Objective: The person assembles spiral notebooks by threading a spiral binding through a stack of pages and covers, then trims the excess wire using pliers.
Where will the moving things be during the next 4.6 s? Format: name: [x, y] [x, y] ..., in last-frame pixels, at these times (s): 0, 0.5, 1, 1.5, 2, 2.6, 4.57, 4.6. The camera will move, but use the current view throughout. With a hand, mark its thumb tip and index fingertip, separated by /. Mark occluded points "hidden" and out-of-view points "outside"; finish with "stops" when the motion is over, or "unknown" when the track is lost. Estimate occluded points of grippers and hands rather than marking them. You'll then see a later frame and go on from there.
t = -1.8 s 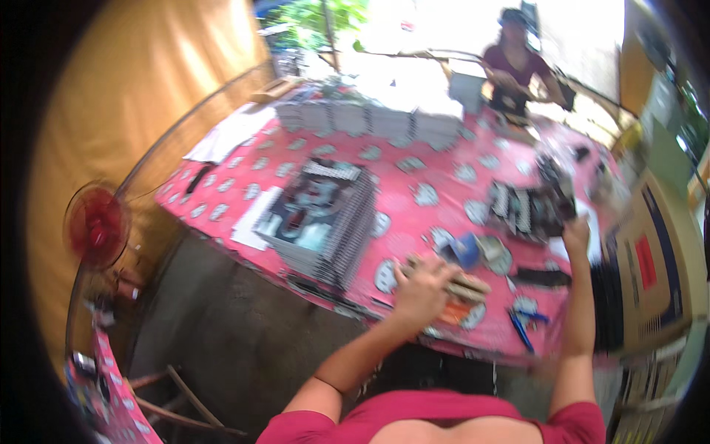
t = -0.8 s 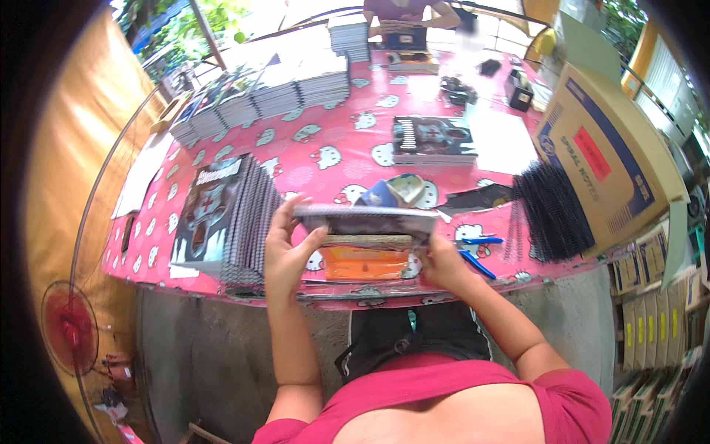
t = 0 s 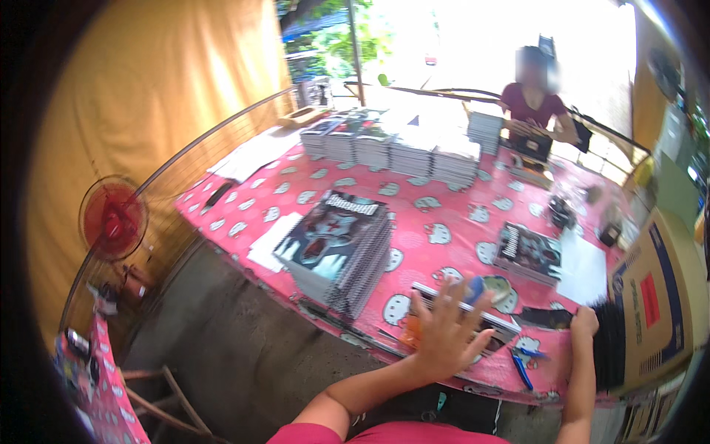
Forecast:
Warriors notebook: [472, 317] [452, 318] [445, 317] [443, 319] [440, 322] [443, 323] [459, 325] [461, 325]
blue slipper: [486, 292] [486, 292] [486, 292] [486, 292] [486, 292] [486, 292] [513, 299] [527, 297]
black spiral coil: hidden [545, 320] [531, 334] [530, 335] [530, 339] [531, 338] [496, 330] [497, 330]
left hand: [489, 330]/[481, 285] [501, 334]/[497, 324] [505, 337]/[495, 327] [505, 334]/[500, 320] [493, 334]/[499, 326] [490, 335]/[497, 328] [473, 331]/[459, 313] [471, 331]/[457, 315]
right hand: [575, 314]/[579, 313] [549, 312]/[552, 312] [517, 342]/[515, 335] [520, 334]/[521, 326] [513, 345]/[523, 329] [510, 339]/[516, 333] [506, 317]/[508, 298] [506, 316]/[508, 296]

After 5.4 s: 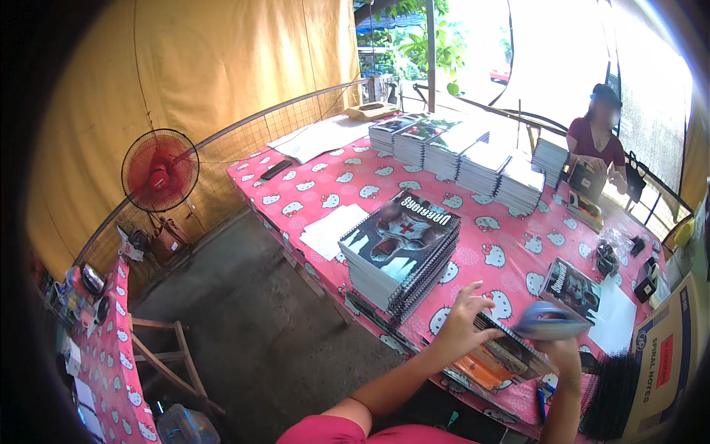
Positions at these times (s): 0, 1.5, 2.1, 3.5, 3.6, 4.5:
Warriors notebook: [508, 347] [532, 331] [523, 343] [397, 232] stops
Warriors notebook: [574, 290] [574, 290] [574, 290] [574, 290] [574, 290] [532, 340]
blue slipper: [550, 323] [512, 322] stops
black spiral coil: [518, 340] [534, 345] [530, 343] [426, 252] stops
left hand: [498, 330]/[492, 301] [519, 337]/[526, 327] [519, 342]/[525, 331] [321, 235]/[317, 221] [299, 249]/[297, 228] [492, 311]/[498, 290]
right hand: [536, 339]/[536, 322] [522, 349]/[542, 326] [535, 348]/[542, 340] [488, 225]/[500, 213] [560, 249]/[570, 243] [528, 379]/[528, 376]

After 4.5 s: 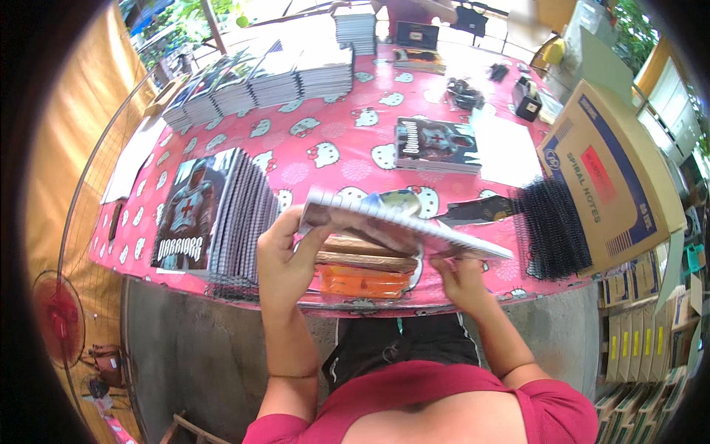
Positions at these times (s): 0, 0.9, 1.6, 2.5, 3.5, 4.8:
Warriors notebook: [399, 230] [361, 255] stops
blue slipper: [394, 204] [394, 204] [394, 204] [394, 204] [424, 204] [327, 206]
black spiral coil: hidden [504, 201] [477, 248] [479, 261] [426, 250] [364, 243]
left hand: [322, 230]/[314, 203] [405, 256]/[383, 207] [413, 254]/[415, 243] [410, 262]/[403, 250] [379, 254]/[360, 239] [307, 247]/[298, 228]
right hand: [433, 264]/[432, 261] [490, 192]/[489, 187] [453, 246]/[449, 237] [425, 257]/[431, 243] [442, 214]/[436, 192] [363, 221]/[354, 194]

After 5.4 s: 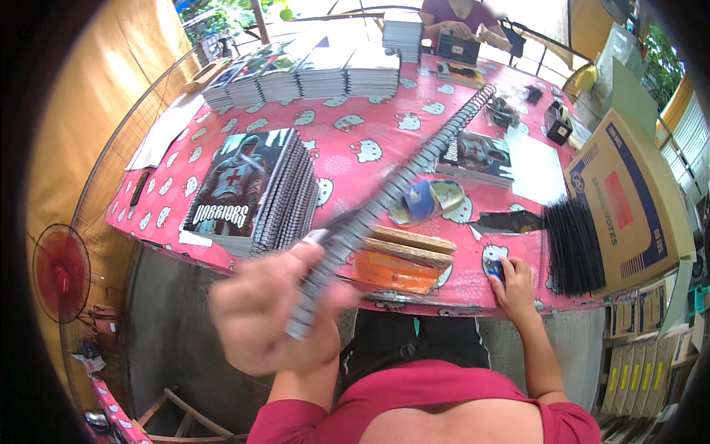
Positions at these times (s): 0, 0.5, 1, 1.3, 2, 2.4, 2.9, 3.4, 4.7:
Warriors notebook: [372, 211] [390, 230] [387, 228] [375, 233] [238, 180] stops
Warriors notebook: [477, 154] [477, 154] [477, 154] [477, 154] [477, 154] [478, 153] [487, 144] [419, 228] [406, 245]
blue-handled pliers: [496, 269] [453, 291] [500, 266] [502, 266] [509, 267] stops
black spiral coil: [394, 186] [439, 231] [441, 231] [387, 220] [278, 195] [274, 182] stops
left hand: [368, 271]/[332, 269] [426, 274]/[418, 270] [430, 270]/[424, 260] [399, 249]/[383, 227] [174, 213]/[191, 205] [156, 348]/[134, 305] [361, 203]/[311, 173] [364, 228]/[359, 213] [455, 254]/[452, 242]
right hand: [494, 277]/[505, 259] [446, 307]/[455, 277] [497, 271]/[505, 255] [411, 240]/[385, 220] [286, 133]/[282, 121] [491, 140]/[513, 138] [513, 168]/[526, 166] [452, 267]/[453, 263] [487, 257]/[491, 242]

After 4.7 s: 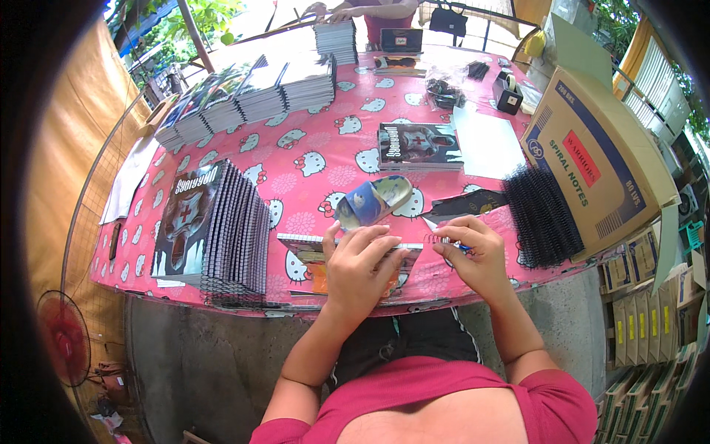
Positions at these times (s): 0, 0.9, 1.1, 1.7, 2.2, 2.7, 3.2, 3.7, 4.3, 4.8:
Warriors notebook: [349, 253] [348, 251] [347, 251] [350, 252] [351, 252] [358, 253] [363, 247] [363, 241] [282, 226] [329, 240]
blue slipper: [374, 201] [374, 201] [374, 201] [370, 200] [475, 194] [422, 197] [372, 196] [337, 195] [382, 211] [382, 211]
blue-handled pliers: [463, 251] [463, 251] [463, 251] [463, 251] [463, 251] [463, 251] [463, 251] [463, 251] [468, 259] [386, 300]
black spiral coil: [457, 239] [461, 253] [466, 255] [441, 250] [439, 248] [414, 242] [389, 234] [370, 229] [298, 217] [377, 235]
left hand: [401, 253]/[396, 241] [397, 253]/[390, 238] [398, 256]/[390, 243] [401, 256]/[390, 242] [398, 256]/[383, 237] [349, 252]/[330, 237] [327, 245]/[301, 224] [302, 245]/[290, 228] [281, 300]/[235, 310] [374, 280]/[366, 276]
right hand: [437, 249]/[438, 233] [428, 248]/[425, 230] [419, 252]/[424, 239] [392, 207]/[377, 186] [438, 225]/[427, 203] [408, 225]/[391, 194] [380, 228]/[358, 205] [365, 212]/[359, 188] [470, 265]/[476, 243] [394, 305]/[396, 276]

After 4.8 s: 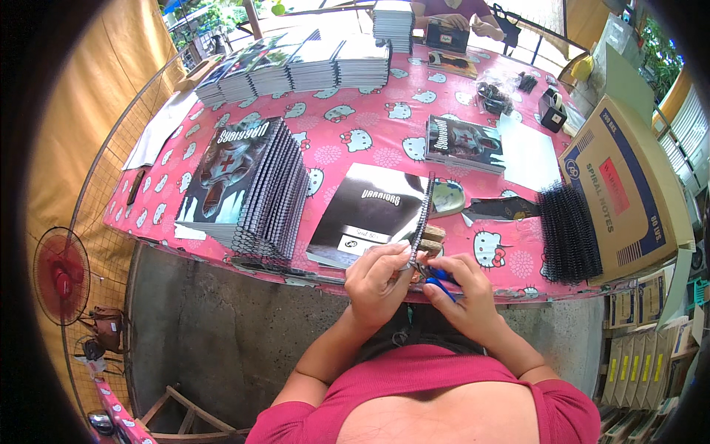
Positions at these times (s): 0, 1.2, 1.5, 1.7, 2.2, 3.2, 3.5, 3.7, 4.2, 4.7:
Warriors notebook: [372, 215] [227, 166] stops
Warriors notebook: [465, 141] [469, 140] [471, 142] [471, 137] [414, 210] [395, 227] stops
blue slipper: [446, 196] [446, 196] [446, 196] [446, 196] [446, 196] [446, 196] [446, 196] [446, 196] [446, 196] [423, 197]
blue-handled pliers: [435, 277] [502, 250] stops
black spiral coil: [423, 218] [262, 166] stops
black spiral coil: hidden hidden hidden hidden hidden hidden [518, 221] [500, 242] [498, 249] [485, 246]
left hand: [412, 261]/[407, 255] [174, 197]/[165, 201] [253, 198]/[205, 181] [378, 179]/[339, 142] [361, 215]/[353, 190] [444, 239]/[446, 208] [445, 240]/[445, 227] [446, 242]/[444, 232] [436, 239]/[433, 221] [435, 243]/[430, 229]
right hand: [428, 289]/[434, 261] [489, 148]/[504, 154] [497, 148]/[516, 144] [502, 143]/[518, 137] [442, 257]/[450, 230] [538, 205]/[540, 201] [510, 221]/[505, 205] [474, 247]/[477, 230] [464, 241]/[468, 230] [447, 206]/[442, 184]

